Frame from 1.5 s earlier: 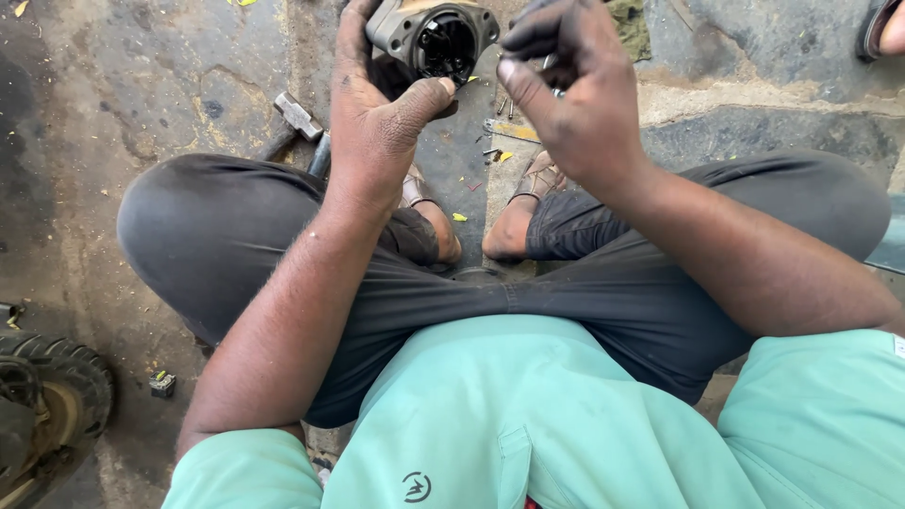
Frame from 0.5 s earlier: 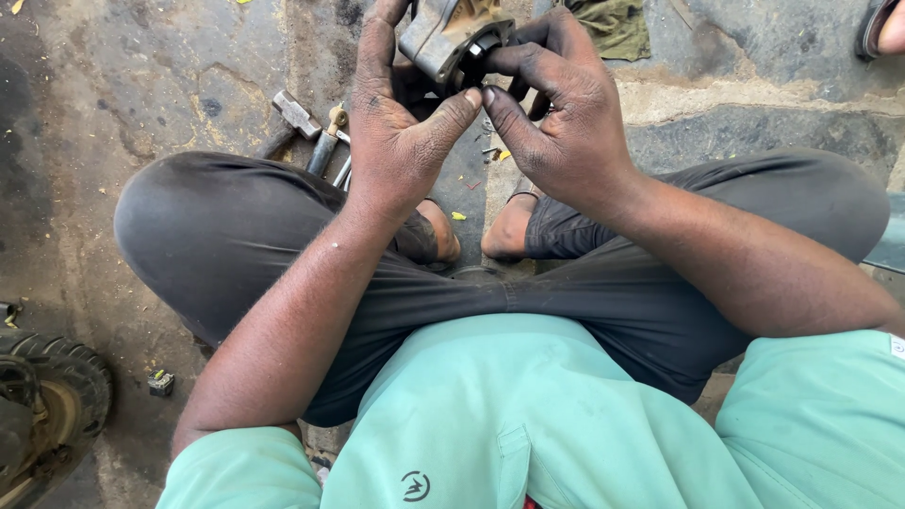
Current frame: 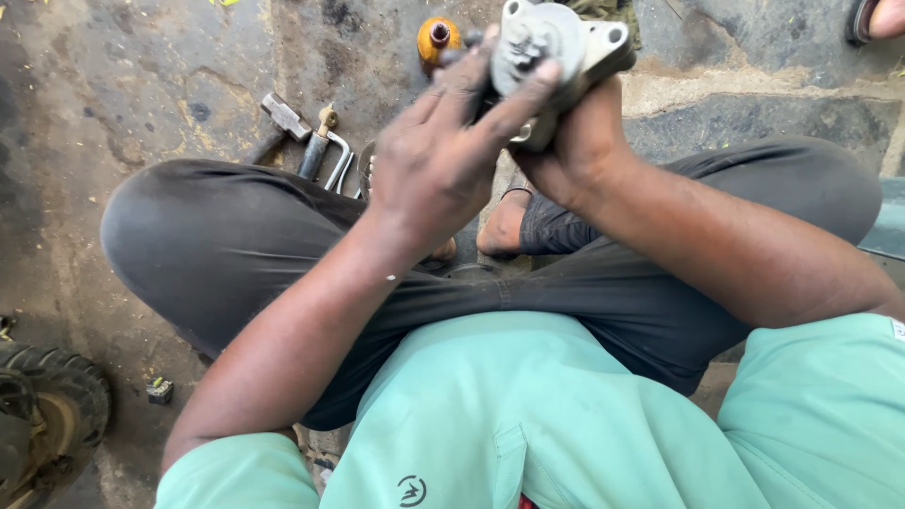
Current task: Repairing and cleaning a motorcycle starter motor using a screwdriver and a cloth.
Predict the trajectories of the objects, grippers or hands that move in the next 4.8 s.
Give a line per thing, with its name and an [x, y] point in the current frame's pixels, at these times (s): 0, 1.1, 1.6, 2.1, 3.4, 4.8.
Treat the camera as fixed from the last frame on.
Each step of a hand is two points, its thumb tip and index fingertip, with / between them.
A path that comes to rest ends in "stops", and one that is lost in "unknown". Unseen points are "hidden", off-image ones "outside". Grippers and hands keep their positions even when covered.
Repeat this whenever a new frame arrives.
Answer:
starter motor housing: [549, 59] [406, 96] [362, 74] [378, 42] [384, 39] [362, 39]
green-handled screwdriver: hidden [559, 121] [559, 121] [525, 41] outside outside
left hand: [490, 107]/[517, 67] [359, 72]/[402, 48] [282, 39]/[365, 41] [295, 14]/outside [308, 16]/outside [260, 20]/outside

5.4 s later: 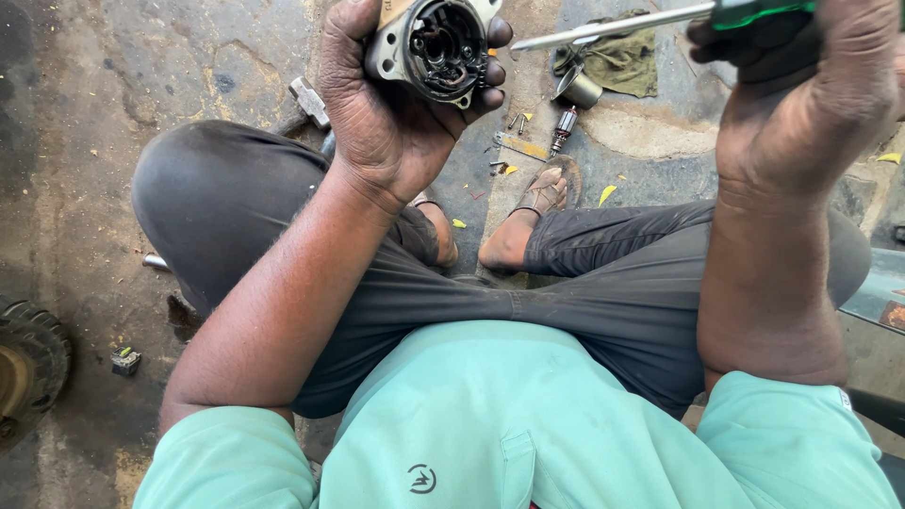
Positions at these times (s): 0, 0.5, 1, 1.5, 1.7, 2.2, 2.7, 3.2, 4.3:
starter motor housing: [433, 45] [468, 72] [473, 72] [484, 72] [476, 70] [438, 58] [476, 74] [471, 73] [465, 71]
green-handled screwdriver: [714, 13] [558, 135] [566, 139] [546, 147] [557, 142] [588, 118] [562, 140] [531, 160] [542, 169]
left hand: [354, 8]/outside [413, 33]/[479, 19] [424, 39]/[484, 31] [462, 68]/[485, 91] [459, 64]/[507, 52] [373, 22]/outside [468, 81]/[489, 52] [468, 88]/[488, 50] [433, 67]/[485, 13]
right hand: [830, 13]/outside [516, 120]/[525, 78] [522, 120]/[540, 107] [516, 152]/[514, 117] [509, 158]/[524, 138] [523, 137]/[533, 121] [505, 131]/[522, 120] [507, 144]/[499, 123] [482, 155]/[508, 130]

